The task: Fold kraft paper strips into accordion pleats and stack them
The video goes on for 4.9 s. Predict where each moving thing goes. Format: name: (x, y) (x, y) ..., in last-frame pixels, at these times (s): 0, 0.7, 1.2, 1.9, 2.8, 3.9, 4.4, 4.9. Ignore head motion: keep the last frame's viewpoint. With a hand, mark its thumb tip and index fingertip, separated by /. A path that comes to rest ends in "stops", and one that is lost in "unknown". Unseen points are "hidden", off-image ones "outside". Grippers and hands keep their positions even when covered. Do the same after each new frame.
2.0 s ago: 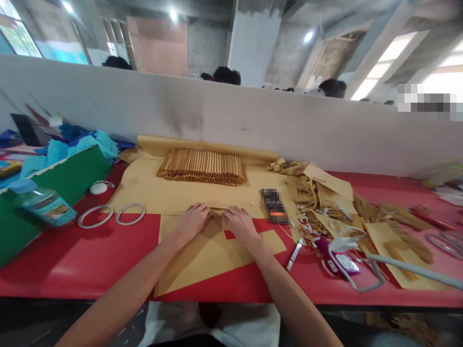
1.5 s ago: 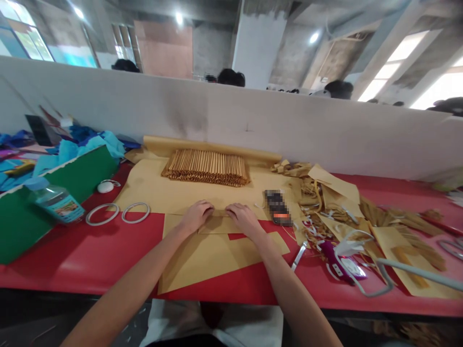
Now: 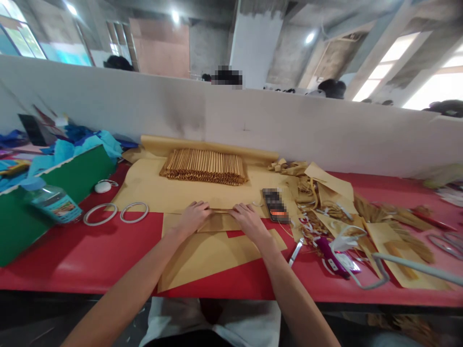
right hand: (235, 216)/(228, 214) (224, 215)/(224, 217) (221, 216)/(221, 218) (237, 212)/(236, 216) (226, 213)/(223, 215) (222, 212)/(221, 215) (219, 213)/(217, 215) (221, 213)/(221, 216)

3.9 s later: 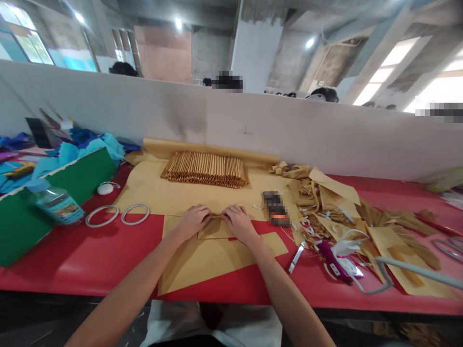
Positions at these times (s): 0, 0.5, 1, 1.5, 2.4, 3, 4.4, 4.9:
right hand: (223, 214)/(222, 218) (220, 215)/(218, 217) (222, 216)/(222, 219) (240, 213)/(235, 215) (226, 214)/(223, 216) (233, 211)/(229, 214) stops

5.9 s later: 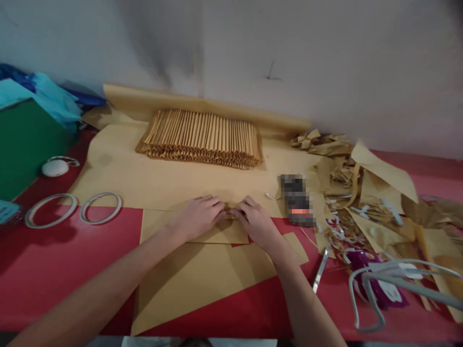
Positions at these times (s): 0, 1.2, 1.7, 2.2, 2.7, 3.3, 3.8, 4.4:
right hand: (233, 208)/(235, 217) (232, 206)/(236, 215) (232, 211)/(237, 217) (232, 209)/(236, 215) (232, 210)/(236, 215) (232, 211)/(237, 217) (230, 211)/(237, 217) (243, 214)/(249, 217)

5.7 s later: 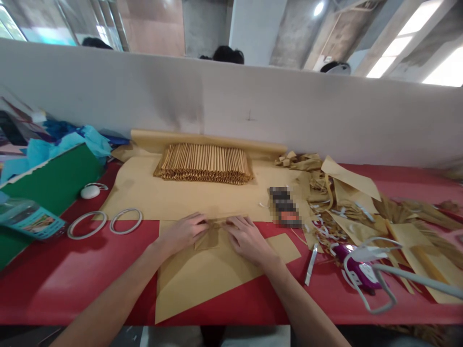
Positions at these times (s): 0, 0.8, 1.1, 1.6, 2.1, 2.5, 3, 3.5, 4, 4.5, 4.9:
small partly pleated kraft paper sheet: (216, 234) (221, 232) (229, 241) (232, 242) stops
left hand: (208, 231)/(212, 232) (203, 232)/(205, 232) (211, 237)/(217, 236) (218, 252)/(228, 241) (216, 251)/(231, 246) (211, 255)/(232, 254) (209, 257)/(232, 258) (212, 259)/(232, 259) (213, 257)/(233, 255) (214, 265)/(227, 267) (215, 278)/(227, 283)
right hand: (232, 232)/(220, 226) (241, 223)/(241, 230) (239, 223)/(234, 219) (237, 228)/(224, 219) (240, 226)/(229, 215) (239, 225)/(228, 211) stops

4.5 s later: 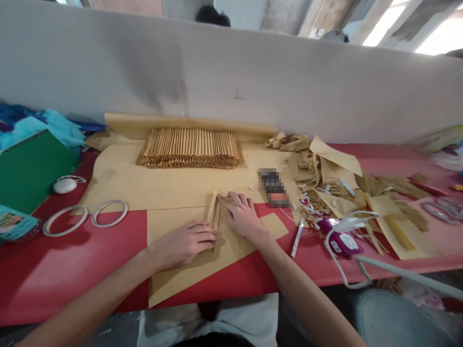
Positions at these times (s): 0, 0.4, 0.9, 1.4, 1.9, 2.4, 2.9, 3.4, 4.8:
small partly pleated kraft paper sheet: (223, 227) (223, 227) (225, 230) (228, 231) (227, 231) (227, 231) (227, 230) (225, 230) (224, 245)
left hand: (205, 248)/(218, 249) (206, 260)/(218, 264) (207, 234)/(218, 222) (212, 236)/(223, 224) (213, 238)/(223, 225) (214, 238)/(225, 224) (214, 239)/(223, 224) (216, 227)/(221, 210) (227, 205)/(225, 209)
right hand: (228, 209)/(219, 196) (228, 208)/(219, 196) (230, 206)/(219, 199) (222, 206)/(219, 198) (223, 206)/(221, 199) (222, 206)/(220, 196) (222, 206)/(219, 198) (226, 203)/(220, 193) (225, 198)/(224, 199)

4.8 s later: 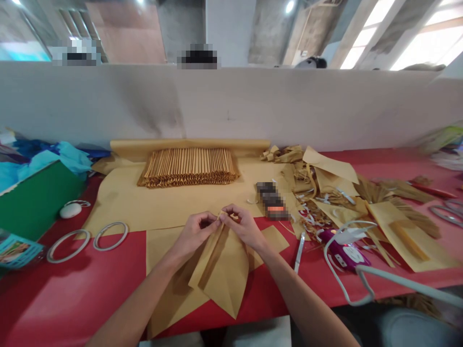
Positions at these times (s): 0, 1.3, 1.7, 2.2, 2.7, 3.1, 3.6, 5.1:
small partly pleated kraft paper sheet: (221, 264) (217, 269) (220, 261) (218, 258) (214, 261) (218, 255) (223, 233) (218, 237)
left hand: (223, 222)/(222, 226) (220, 221)/(221, 229) (222, 222)/(222, 226) (219, 224)/(216, 230) (218, 224)/(220, 228) (214, 223)/(213, 228) (198, 216)/(197, 220) (207, 218)/(207, 220)
right hand: (220, 215)/(220, 216) (221, 217)/(222, 219) (227, 209)/(228, 214) (228, 209)/(228, 214) (219, 221)/(221, 222) (229, 210)/(230, 214) (243, 198)/(244, 201) (220, 216)/(216, 218)

